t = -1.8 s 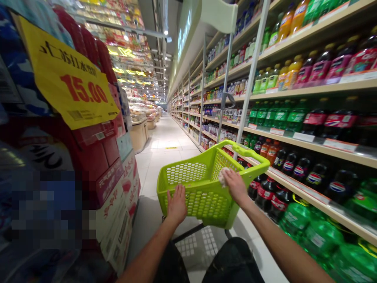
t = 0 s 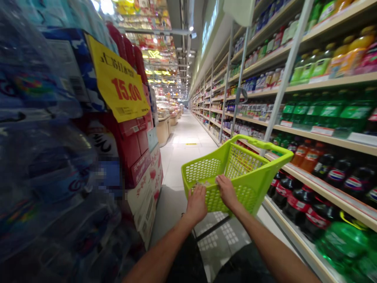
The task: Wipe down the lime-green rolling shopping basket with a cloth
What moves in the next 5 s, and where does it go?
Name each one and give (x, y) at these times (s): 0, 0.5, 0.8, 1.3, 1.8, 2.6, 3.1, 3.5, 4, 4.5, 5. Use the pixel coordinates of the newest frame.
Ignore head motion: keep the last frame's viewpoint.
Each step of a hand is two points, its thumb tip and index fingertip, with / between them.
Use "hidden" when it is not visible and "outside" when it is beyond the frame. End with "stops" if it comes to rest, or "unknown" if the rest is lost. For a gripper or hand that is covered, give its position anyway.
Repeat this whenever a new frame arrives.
lime-green rolling shopping basket: (230, 177) (229, 175) (231, 181) (231, 177) (226, 174) (224, 173) (225, 173) (226, 171) (226, 172) (226, 170) (221, 174)
white wiping cloth: (218, 180) (220, 192) (244, 195) (252, 196) (239, 192) (224, 215) (233, 212) (237, 214) (247, 211) (253, 209) (243, 205)
left hand: (203, 203)/(204, 186) (217, 211)/(220, 196) (203, 197)/(208, 188) (209, 204)/(215, 189) (207, 203)/(214, 188) (207, 204)/(217, 192) (216, 207)/(224, 195) (222, 208)/(230, 196) (231, 212)/(238, 199) (225, 210)/(232, 194) (216, 208)/(217, 191)
right hand: (222, 187)/(214, 179) (228, 201)/(219, 193) (249, 200)/(242, 191) (252, 208)/(246, 194) (238, 203)/(233, 190) (226, 218)/(218, 210) (238, 219)/(230, 209) (242, 220)/(233, 210) (253, 221)/(245, 209) (257, 220)/(251, 206) (248, 215)/(248, 200)

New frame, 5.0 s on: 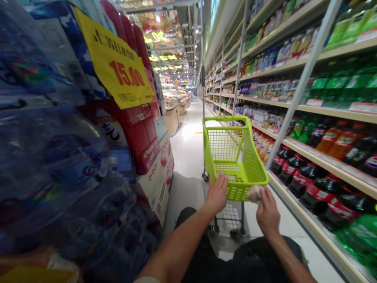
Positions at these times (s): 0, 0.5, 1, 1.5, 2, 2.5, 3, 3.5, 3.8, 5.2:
white wiping cloth: (254, 193) (230, 182) (226, 179) (246, 177) (237, 177) (232, 177) (227, 176) (234, 175) (238, 181) hidden
left hand: (225, 194)/(227, 178) (217, 193)/(220, 177) (216, 191)/(218, 177) (222, 194)/(227, 180) (220, 195)/(225, 179) (221, 196)/(225, 180) (220, 195)/(224, 180) (232, 190)/(235, 175) (240, 185)/(240, 176) (246, 192)/(247, 191)
right hand: (260, 203)/(260, 189) (238, 196)/(232, 183) (229, 191)/(221, 179) (249, 189)/(240, 177) (244, 191)/(235, 177) (239, 192)/(230, 178) (233, 192)/(225, 179) (234, 182)/(231, 172) (246, 179)/(247, 168) (265, 175)/(261, 174)

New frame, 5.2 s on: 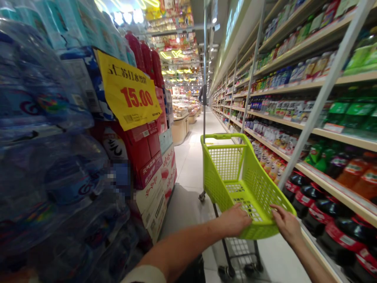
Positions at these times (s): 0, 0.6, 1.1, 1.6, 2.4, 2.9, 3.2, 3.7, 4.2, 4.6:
lime-green rolling shopping basket: (240, 185) (233, 184) (227, 181) (224, 182) (225, 179) stops
white wiping cloth: hidden (235, 185) hidden hidden (217, 170) (216, 167) (217, 170) (224, 175) (233, 184) (224, 186)
left hand: (246, 227)/(248, 226) (226, 188)/(234, 186) (208, 172)/(217, 171) (211, 174)/(218, 171) (211, 173)/(217, 170) (212, 173)/(218, 169) (217, 178)/(223, 173) (224, 182)/(229, 178) (230, 183)/(234, 176) (216, 180)/(220, 174)
right hand: (271, 209)/(267, 206) (256, 209)/(254, 205) (261, 206)/(256, 200) (263, 207)/(258, 199) (265, 205)/(261, 199) (268, 206)/(263, 200) (269, 207)/(264, 200) (270, 207)/(264, 199) (248, 194)/(247, 182) (229, 190)/(225, 178)

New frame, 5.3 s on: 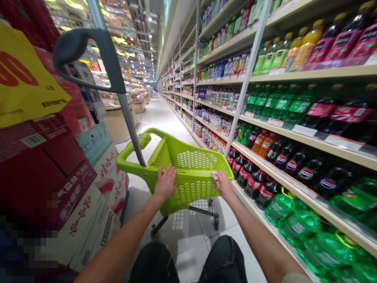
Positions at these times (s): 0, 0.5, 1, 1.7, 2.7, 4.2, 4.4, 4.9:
white wiping cloth: (216, 178) (217, 179) (208, 180) (150, 161) (159, 204) (197, 177) (202, 197) (210, 194)
left hand: (176, 182)/(178, 170) (175, 183)/(178, 171) (154, 179)/(158, 169) (137, 181)/(145, 163) (134, 183)/(146, 165) (178, 192)/(186, 179) (183, 192)/(191, 180) (189, 193)/(197, 180)
right hand: (218, 181)/(212, 175) (220, 182)/(214, 175) (209, 183)/(204, 175) (154, 161)/(146, 154) (160, 204)/(155, 202) (202, 189)/(196, 183) (205, 198)/(199, 194) (214, 198)/(208, 193)

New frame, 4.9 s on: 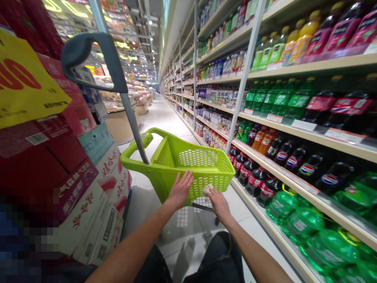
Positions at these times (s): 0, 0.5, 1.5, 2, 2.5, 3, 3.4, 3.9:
white wiping cloth: (207, 190) (214, 182) (231, 176) (208, 181) (202, 190) (193, 193) (191, 197) (179, 189)
left hand: (185, 189)/(193, 177) (193, 189)/(200, 178) (194, 191)/(202, 180) (190, 191)/(197, 180) (183, 189)/(189, 178) (173, 191)/(181, 179) (168, 192)/(176, 179) (159, 192)/(166, 178)
right hand: (211, 194)/(205, 190) (216, 191)/(211, 185) (234, 186)/(229, 179) (215, 188)/(209, 183) (206, 194)/(199, 189) (197, 196)/(190, 191) (193, 197)/(186, 192) (183, 193)/(176, 189)

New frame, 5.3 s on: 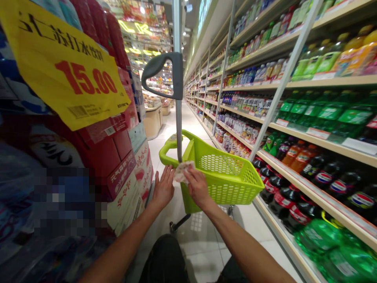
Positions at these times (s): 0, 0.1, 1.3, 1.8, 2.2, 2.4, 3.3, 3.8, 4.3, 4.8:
lime-green rolling shopping basket: (211, 175) (210, 175) (208, 173) (208, 173) (209, 174) (212, 176) (218, 176) (221, 177) (223, 167) (219, 163)
white wiping cloth: (183, 171) (184, 164) (217, 174) (223, 177) (233, 176) (199, 171) (196, 120) (199, 132) (216, 174) (212, 168)
left hand: (170, 186)/(174, 171) (174, 182)/(179, 168) (193, 182)/(197, 169) (193, 182)/(197, 169) (195, 185)/(198, 170) (190, 182)/(195, 170) (178, 168)/(180, 161) (191, 171)/(190, 161) (212, 176)/(208, 168) (207, 173)/(203, 162)
right hand: (187, 183)/(183, 176) (186, 173)/(183, 165) (223, 183)/(217, 176) (228, 186)/(221, 178) (235, 184)/(230, 176) (205, 178)/(198, 170) (190, 142)/(184, 137) (197, 146)/(190, 143) (218, 174)/(215, 166) (218, 176)/(211, 167)

